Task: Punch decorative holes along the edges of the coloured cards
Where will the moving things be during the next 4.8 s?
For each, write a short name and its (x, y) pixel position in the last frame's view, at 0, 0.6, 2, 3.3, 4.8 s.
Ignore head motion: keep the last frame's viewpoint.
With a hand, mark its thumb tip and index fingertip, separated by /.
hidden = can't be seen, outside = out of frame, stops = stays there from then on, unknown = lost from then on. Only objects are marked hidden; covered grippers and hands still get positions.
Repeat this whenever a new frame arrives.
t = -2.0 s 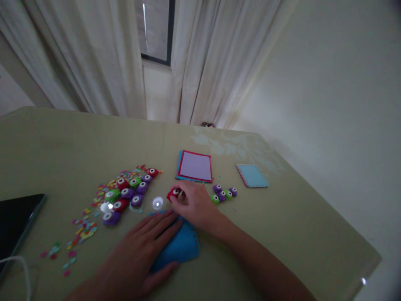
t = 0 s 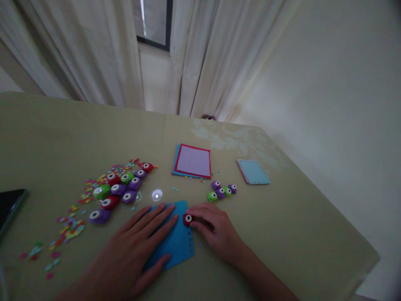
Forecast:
left hand: (168, 251)/(180, 219) (168, 252)/(181, 218) (181, 243)/(196, 218) (169, 237)/(187, 226) (172, 239)/(178, 213)
right hand: (190, 222)/(183, 215) (193, 220)/(187, 211) (203, 221)/(197, 213) (178, 207)/(187, 233) (191, 220)/(187, 215)

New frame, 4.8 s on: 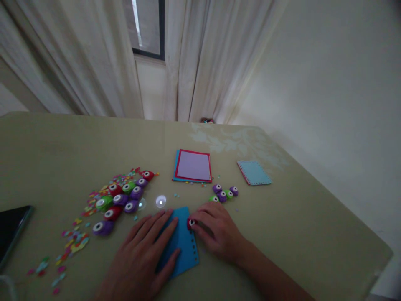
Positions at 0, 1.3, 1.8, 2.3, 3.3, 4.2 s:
blue card: (172, 243) (170, 252) (168, 241) (168, 242) (170, 244) (169, 246)
red craft punch: (191, 224) hidden (211, 201) stops
purple craft punch: (131, 206) (197, 208) (198, 220) (193, 223) (189, 218) (190, 221)
left hand: (176, 247)/(180, 219) (179, 277)/(191, 235) (178, 255)/(184, 220) (179, 257)/(184, 220) (173, 257)/(187, 226) (174, 253)/(186, 223)
right hand: (193, 226)/(189, 221) (201, 213)/(194, 210) (197, 230)/(194, 219) (192, 233)/(189, 220) (195, 223)/(188, 214) (196, 223)/(196, 222)

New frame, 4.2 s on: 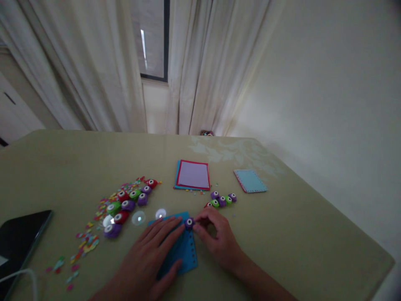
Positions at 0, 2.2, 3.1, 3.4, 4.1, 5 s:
blue card: (171, 245) (183, 258) (163, 253) (160, 256) (151, 263) (151, 260)
purple craft punch: (189, 223) hidden hidden hidden (200, 207) (200, 207)
red craft punch: (152, 183) (152, 183) (152, 183) (152, 184) (180, 227) (180, 224)
left hand: (175, 257)/(186, 226) (209, 207)/(210, 192) (161, 280)/(169, 246) (154, 279)/(163, 248) (151, 293)/(156, 243) (150, 291)/(154, 244)
right hand: (195, 226)/(195, 225) (202, 225)/(211, 248) (175, 197)/(170, 193) (154, 184)/(147, 183) (179, 233)/(172, 224) (181, 232)/(174, 218)

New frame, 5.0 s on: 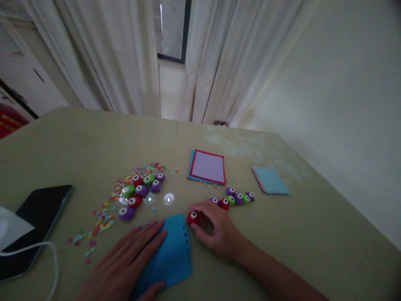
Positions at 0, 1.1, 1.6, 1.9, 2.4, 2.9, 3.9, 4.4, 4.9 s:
blue card: (164, 251) (163, 249) (163, 249) (163, 250) (164, 253) (164, 253) (171, 276) stops
red craft punch: (193, 217) (192, 219) (190, 221) (189, 221) (186, 223) (186, 224) hidden hidden hidden
left hand: (161, 278)/(167, 234) (160, 276)/(166, 233) (159, 275)/(165, 233) (161, 277)/(167, 234) (162, 280)/(170, 235) (162, 279)/(170, 235) (230, 222)/(229, 202) (220, 221)/(207, 226) (195, 224)/(199, 192)
right hand: (194, 225)/(188, 211) (194, 228)/(186, 216) (193, 231)/(184, 215) (193, 229)/(184, 216) (189, 230)/(183, 222) (190, 230)/(183, 223) unknown

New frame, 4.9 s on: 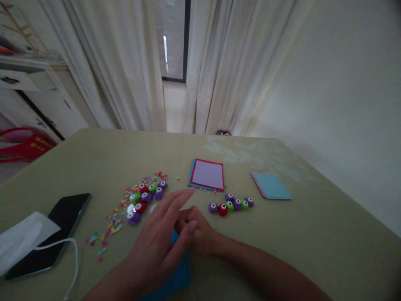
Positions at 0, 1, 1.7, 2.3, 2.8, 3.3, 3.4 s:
blue card: (172, 266) (164, 256) (163, 252) (166, 252) (166, 255) stops
purple craft punch: (163, 185) (163, 185) (184, 203) (189, 224) (186, 224) stops
left hand: (190, 222)/(194, 194) (167, 271)/(173, 233) (168, 275)/(170, 230) (167, 279)/(169, 231) (168, 281)/(172, 236) stops
right hand: (171, 208)/(180, 211) (170, 191)/(162, 184) (185, 208)/(184, 207) (188, 233)/(185, 216) (187, 229)/(187, 220) stops

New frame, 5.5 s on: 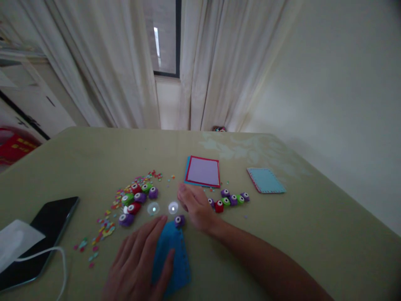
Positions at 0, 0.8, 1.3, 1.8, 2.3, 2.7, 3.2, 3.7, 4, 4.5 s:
blue card: (165, 258) (167, 258) (164, 263) (158, 246) (157, 234) (160, 235) (161, 234) stops
purple craft punch: (180, 221) (197, 196) stops
purple craft punch: (126, 220) (126, 220) (162, 222) (196, 224) (189, 229) (189, 224) (191, 222) (191, 223) (190, 224) (186, 227)
left hand: (168, 249)/(166, 221) (167, 267)/(182, 241) (180, 282)/(186, 254) (170, 264)/(176, 233) (161, 257)/(165, 223) (155, 263)/(160, 222) (158, 257)/(161, 221) (158, 255)/(161, 221) (158, 256)/(161, 220) (153, 246)/(163, 220)
right hand: (174, 190)/(181, 209) (192, 198)/(190, 193) (131, 224)/(129, 226) (196, 226)/(189, 222) (190, 238)/(184, 222) (192, 231)/(185, 219) (192, 230)/(189, 218) (193, 232)/(191, 221) (193, 232)/(190, 222) (190, 233)/(183, 223)

